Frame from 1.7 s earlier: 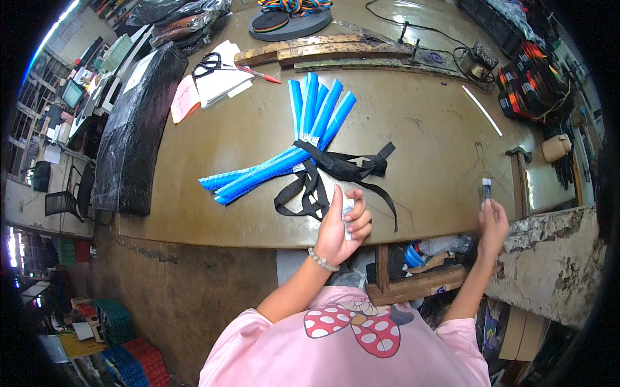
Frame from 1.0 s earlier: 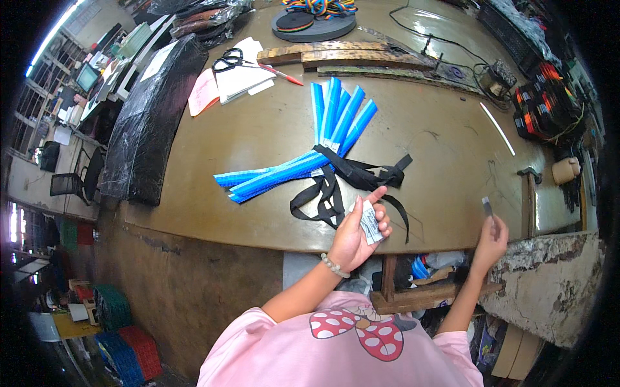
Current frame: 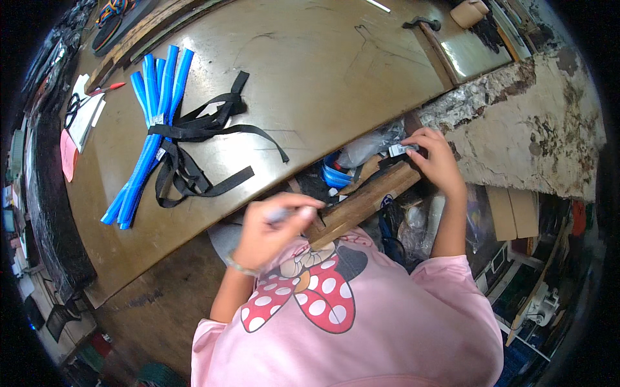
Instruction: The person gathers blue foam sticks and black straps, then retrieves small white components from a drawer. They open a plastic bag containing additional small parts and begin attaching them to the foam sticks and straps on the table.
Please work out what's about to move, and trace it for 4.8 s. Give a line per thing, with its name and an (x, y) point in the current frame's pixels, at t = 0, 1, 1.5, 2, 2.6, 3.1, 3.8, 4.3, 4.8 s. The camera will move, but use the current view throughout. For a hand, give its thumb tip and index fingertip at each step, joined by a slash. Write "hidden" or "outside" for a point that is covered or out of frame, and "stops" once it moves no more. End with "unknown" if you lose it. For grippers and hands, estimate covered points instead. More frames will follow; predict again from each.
stack of white printed labels: (279, 214) hidden hidden hidden hidden hidden (314, 217) (322, 196) (330, 176)
small crumpled clear plastic bag: (368, 147) (366, 154) (363, 165) (356, 178) (362, 170) (362, 170) (372, 156) (390, 143) (390, 143)
left hand: (304, 207)/(308, 198) (333, 163)/(313, 153) (319, 157)/(302, 157) (315, 155)/(300, 154) (314, 151)/(294, 153) (336, 155)/(309, 143) (309, 217)/(321, 199) (320, 178)/(321, 175) (328, 184)/(335, 167)
right hand: (409, 151)/(405, 138) (382, 155)/(380, 138) (358, 179)/(367, 181) (350, 157)/(352, 156) (358, 133)/(358, 132) (373, 147)/(377, 136) (382, 154)/(380, 138) (345, 198)/(347, 192) (360, 169)/(363, 173)

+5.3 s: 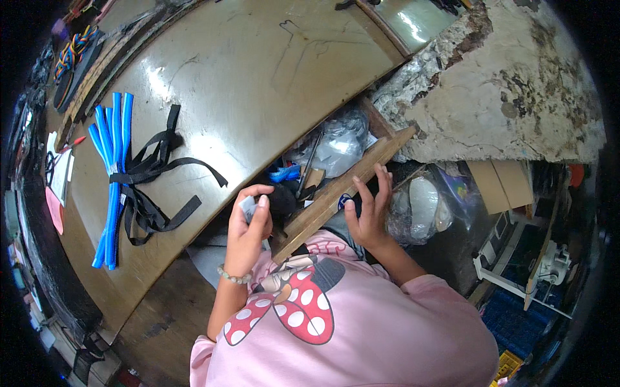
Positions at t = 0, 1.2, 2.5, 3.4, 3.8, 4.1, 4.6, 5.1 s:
stack of white printed labels: (249, 206) (201, 213) (94, 200) (97, 206) (85, 199) (73, 201) (79, 197) (90, 215)
left hand: (267, 201)/(268, 189) (179, 201)/(187, 166) (77, 201)/(89, 173) (82, 201)/(89, 185) (72, 194)/(82, 177) (67, 199)/(76, 172) (67, 198)/(75, 175) (76, 207)/(82, 187)
right hand: (349, 201)/(360, 175) (210, 205)/(209, 198) (84, 194)/(96, 190) (22, 211)/(31, 220) unknown

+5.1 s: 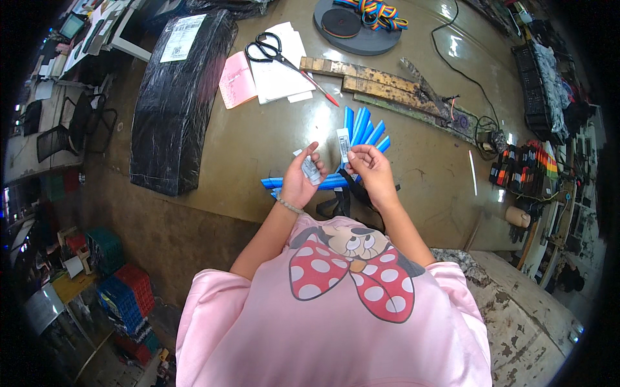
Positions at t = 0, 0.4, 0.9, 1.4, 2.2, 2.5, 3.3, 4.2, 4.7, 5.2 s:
stack of white printed labels: (309, 167) (304, 170) (315, 177) (362, 184) (450, 180) stops
single white printed label: (344, 143) (332, 169) (328, 178) hidden hidden hidden hidden hidden hidden hidden
left hand: (301, 148)/(317, 143) (290, 149)/(303, 148) (297, 151)/(316, 154) (355, 159)/(369, 164) (376, 210)/(376, 203) (356, 203)/(361, 196) (348, 199)/(352, 193) (366, 188)/(367, 181) (368, 174)/(370, 167) (366, 169)/(369, 161)
right hand: (351, 155)/(350, 151) (340, 174)/(336, 170) (333, 182)/(330, 181) (370, 189)/(367, 186) (458, 182)/(462, 179) (564, 313)/(566, 310) unknown

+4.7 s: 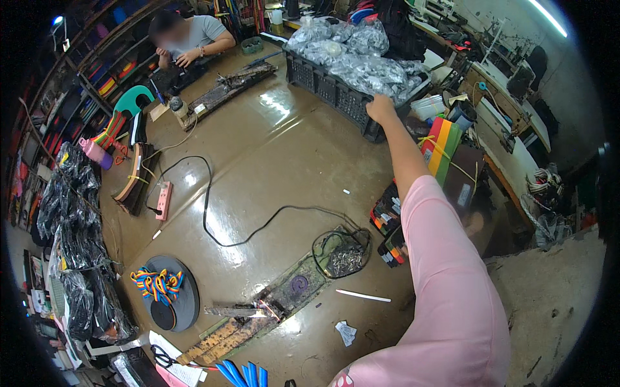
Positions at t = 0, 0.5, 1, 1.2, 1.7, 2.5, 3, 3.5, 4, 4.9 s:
bundle of blue sticks tied with black straps: (247, 377) (247, 377) (247, 377) (247, 377) (247, 377) (247, 377) (247, 377) (247, 377) (247, 377) outside
black plastic crate of bags: (351, 77) (345, 90) stops
long knotted clear bag of labels: (334, 58) (334, 58) (334, 58) (307, 64) (208, 315) (249, 356) (263, 367) outside outside (287, 378)
round clear bag of labels: hidden hidden (333, 39) (333, 39) (333, 39) (333, 39) (329, 48) (332, 40) (505, 283) outside
left hand: outside/(274, 386) (276, 385)/(271, 382) outside outside outside/(228, 373) (264, 323)/(250, 322) (267, 328)/(261, 324) (268, 366)/(271, 353) outside outside
right hand: (370, 104)/(376, 101) (379, 116)/(383, 113) (315, 63)/(322, 45) (323, 79)/(329, 69) (298, 329)/(284, 305) (336, 45)/(332, 48) (334, 45)/(329, 48) (346, 1)/(344, 7) (523, 244)/(493, 257) (319, 368)/(324, 354)

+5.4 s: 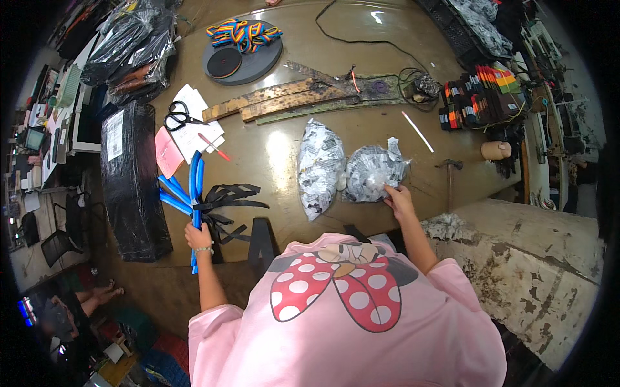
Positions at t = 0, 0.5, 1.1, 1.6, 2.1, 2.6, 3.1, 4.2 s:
long knotted clear bag of labels: (320, 168) (320, 168) (267, 161) (250, 169) stops
round clear bag of labels: (373, 174) (442, 163) (432, 152) (344, 170) (307, 194) (299, 195) (306, 195) (305, 197)
red pen: (214, 147) (214, 147) (214, 147) (214, 147) (214, 147) (225, 155) (219, 166) (219, 166)
left hand: (204, 224)/(192, 223) (279, 196)/(273, 184) (253, 192)/(247, 167) (361, 203)/(368, 180) (291, 175)/(285, 171) (227, 169)/(219, 167) (320, 199)/(316, 182) (331, 206)/(331, 194)
right hand: (387, 183)/(388, 184) (464, 179)/(463, 173) (427, 166)/(438, 154) (395, 189)/(396, 171) (329, 201)/(328, 186) (328, 197)/(325, 179) (334, 190)/(333, 184) (329, 206)/(331, 188)

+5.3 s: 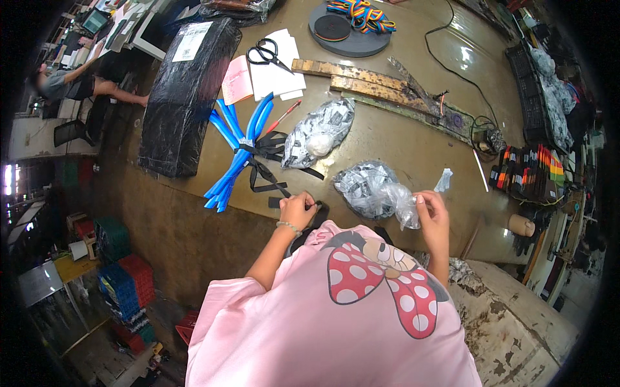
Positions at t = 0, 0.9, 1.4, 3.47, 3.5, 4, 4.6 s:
round clear bag of labels: (370, 190) (377, 190) (380, 198) (373, 177) (374, 176) (386, 176) (383, 173)
wide black strap: (308, 211) (312, 220) (297, 184) stops
left hand: (316, 208)/(310, 199) (341, 193)/(336, 190) (354, 180)/(362, 175) (356, 185)/(353, 162) (357, 184)/(352, 159) (370, 179)/(375, 161) (360, 194)/(364, 187)
right hand: (422, 197)/(417, 196) (439, 201)/(437, 202) (411, 216)/(410, 204) (389, 181)/(391, 169) (386, 183)/(387, 171) (393, 193)/(393, 187) (387, 184)/(389, 178)

